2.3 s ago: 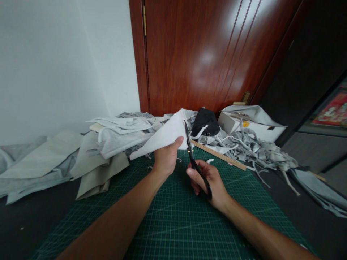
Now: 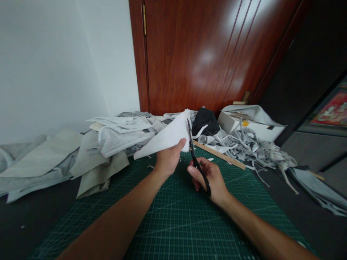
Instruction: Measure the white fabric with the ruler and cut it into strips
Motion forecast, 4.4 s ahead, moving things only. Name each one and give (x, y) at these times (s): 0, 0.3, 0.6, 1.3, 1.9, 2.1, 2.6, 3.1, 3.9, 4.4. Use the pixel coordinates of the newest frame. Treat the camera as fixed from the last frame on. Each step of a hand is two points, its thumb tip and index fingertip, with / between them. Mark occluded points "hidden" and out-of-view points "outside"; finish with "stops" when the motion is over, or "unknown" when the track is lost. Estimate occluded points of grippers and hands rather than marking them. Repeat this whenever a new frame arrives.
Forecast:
white fabric piece: hidden (171, 135) (171, 135) (173, 138) (174, 139) (174, 139) (176, 141) (178, 143) (171, 138) (163, 136)
right hand: (186, 167)/(191, 168) (187, 165)/(191, 167) (186, 166)/(191, 167) (188, 164)/(192, 165) (188, 163)/(193, 164) (188, 163)/(193, 164) (190, 161)/(193, 163) (191, 161)/(195, 164) (186, 168)/(190, 167) (182, 174)/(187, 170)

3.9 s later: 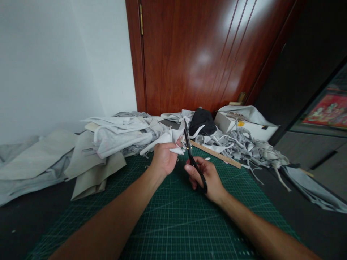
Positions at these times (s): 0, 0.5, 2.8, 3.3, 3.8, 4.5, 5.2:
white fabric piece: (168, 139) (160, 136) (159, 130) (160, 130) (161, 130) (163, 131) (164, 132)
left hand: (180, 146)/(175, 135) (170, 129)/(168, 126) (177, 144)/(175, 129) (177, 144)/(174, 128) unknown

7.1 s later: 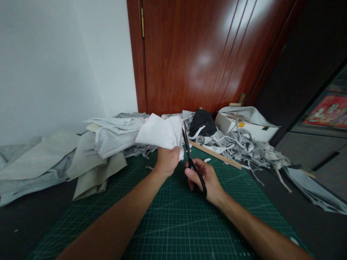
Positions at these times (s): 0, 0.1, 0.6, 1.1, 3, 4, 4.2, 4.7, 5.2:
white fabric piece: (162, 133) (164, 133) (168, 135) (170, 135) (167, 132) (162, 128) (157, 125) (182, 146) (183, 153)
black scissors: (190, 160) (190, 160) (194, 159) (195, 158) (194, 157) (186, 161) (190, 159) (207, 147) (209, 149)
left hand: (179, 148)/(179, 132) (180, 149)/(180, 134) (183, 151)/(187, 139) (185, 152)/(185, 136) (177, 135)/(175, 127) (172, 123)/(170, 117) (171, 125)/(171, 122) (197, 154)/(195, 148) (199, 166)/(201, 152)
right hand: (183, 169)/(186, 168) (182, 170)/(186, 168) (184, 168)/(188, 166) (186, 166)/(190, 166) (186, 166)/(188, 164) (180, 171)/(180, 170) (184, 168)/(185, 167) (197, 155)/(199, 153) (196, 160)/(202, 152)

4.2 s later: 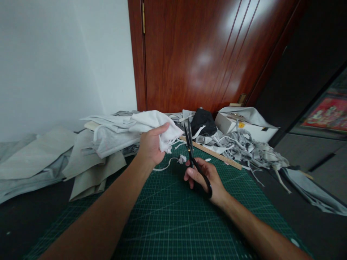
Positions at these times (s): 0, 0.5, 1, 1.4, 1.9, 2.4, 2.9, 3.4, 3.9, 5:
white fabric piece: (158, 124) (184, 146) (185, 153) (183, 152) (160, 131) (148, 125) (150, 125) (159, 129) stops
black scissors: (192, 160) (210, 147) (211, 149) (211, 148) (198, 156) (185, 166) stops
left hand: (173, 124)/(173, 121) (199, 154)/(196, 148) (202, 167)/(203, 152) (202, 163)/(201, 154) (178, 132)/(171, 129) (166, 123)/(152, 113) (171, 127)/(157, 115) (182, 136)/(173, 118) (179, 138)/(175, 130) (176, 140)/(176, 129)
right hand: (186, 168)/(186, 167) (199, 156)/(201, 154) (198, 160)/(203, 152) (197, 161)/(204, 151) (190, 166)/(193, 163) (179, 187)/(182, 174) (180, 184)/(182, 175) (186, 176)/(185, 172) (187, 178)/(184, 172) (187, 179)/(183, 173)

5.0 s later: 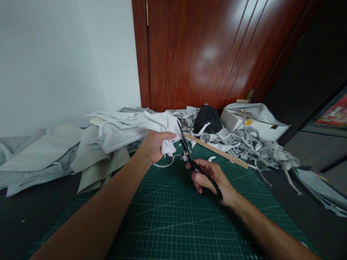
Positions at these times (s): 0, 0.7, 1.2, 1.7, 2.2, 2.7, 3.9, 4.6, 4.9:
right hand: (191, 176)/(187, 170) (191, 176)/(188, 172) (190, 176)/(188, 173) (187, 177)/(188, 174) (183, 179)/(188, 173) (184, 181)/(188, 174) (189, 176)/(189, 171) (187, 175)/(189, 172) (186, 175)/(188, 172)

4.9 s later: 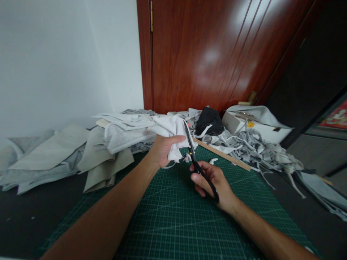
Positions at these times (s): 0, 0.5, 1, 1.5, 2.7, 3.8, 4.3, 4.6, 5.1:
white fabric piece: (170, 129) (167, 126) (165, 127) (173, 133) (175, 134) (166, 128) (172, 130) (171, 131) (169, 130)
left hand: (191, 139)/(188, 121) (184, 127)/(180, 124) (183, 134)/(179, 123) (190, 140)/(186, 125) (194, 144)/(187, 129) (179, 133)/(179, 124) (182, 141)/(185, 134) (179, 143)/(184, 132) (186, 135)/(182, 132)

